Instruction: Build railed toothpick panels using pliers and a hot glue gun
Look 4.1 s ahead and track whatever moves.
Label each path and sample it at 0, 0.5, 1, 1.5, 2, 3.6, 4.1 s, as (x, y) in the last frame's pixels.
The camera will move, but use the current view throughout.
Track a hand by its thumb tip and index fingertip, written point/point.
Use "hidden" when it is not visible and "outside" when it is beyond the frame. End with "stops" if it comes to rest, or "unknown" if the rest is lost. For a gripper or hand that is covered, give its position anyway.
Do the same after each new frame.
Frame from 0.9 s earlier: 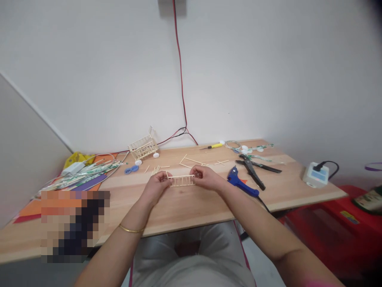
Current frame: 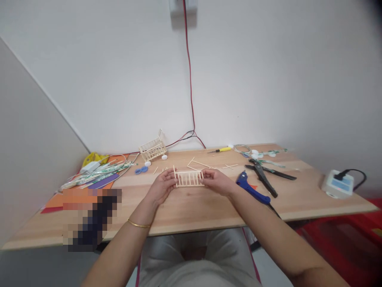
ladder-like toothpick rail panel: (189, 179) (189, 175) (184, 171) (170, 161) (171, 162) (170, 163) (174, 165)
left hand: (179, 180)/(177, 171) (182, 182)/(179, 181) (178, 178)/(175, 178) (167, 171)/(164, 171) (168, 172)/(165, 172) (165, 171)/(163, 171) (168, 173)/(166, 173)
right hand: (199, 181)/(200, 180) (201, 177)/(202, 178) (199, 185)/(197, 184) (219, 157)/(214, 157) (170, 171)/(172, 175) unknown

